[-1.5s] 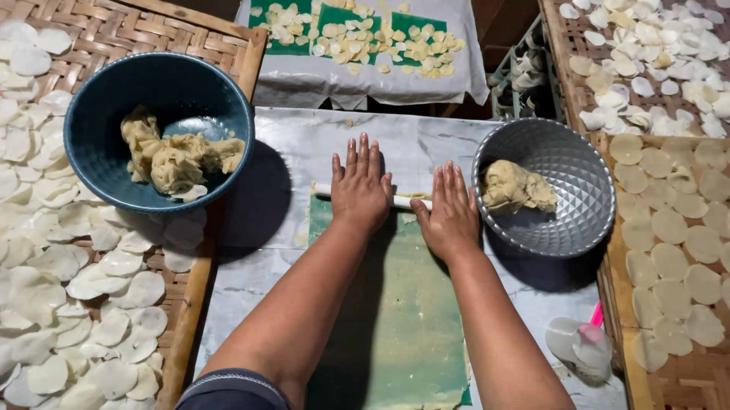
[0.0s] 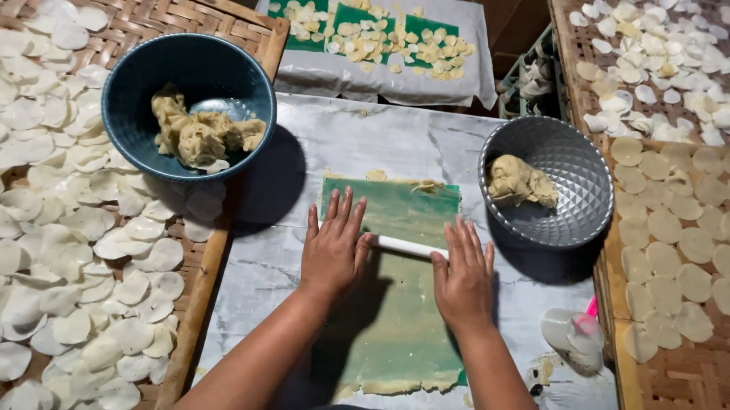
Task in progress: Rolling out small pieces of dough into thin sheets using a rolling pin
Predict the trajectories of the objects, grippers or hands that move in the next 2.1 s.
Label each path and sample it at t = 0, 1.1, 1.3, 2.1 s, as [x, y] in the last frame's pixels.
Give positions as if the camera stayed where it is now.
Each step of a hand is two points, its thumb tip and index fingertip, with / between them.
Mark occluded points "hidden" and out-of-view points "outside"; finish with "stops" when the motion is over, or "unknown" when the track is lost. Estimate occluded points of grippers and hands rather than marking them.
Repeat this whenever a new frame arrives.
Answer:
white rolling pin: [408, 247] [477, 310] [406, 323] [427, 364]
left hand: [369, 235]/[361, 199] [360, 392]/[359, 341] [359, 342]/[354, 307] [379, 353]/[376, 311]
right hand: [434, 255]/[446, 227] [505, 367]/[509, 348] [475, 349]/[470, 329] [462, 377]/[486, 341]

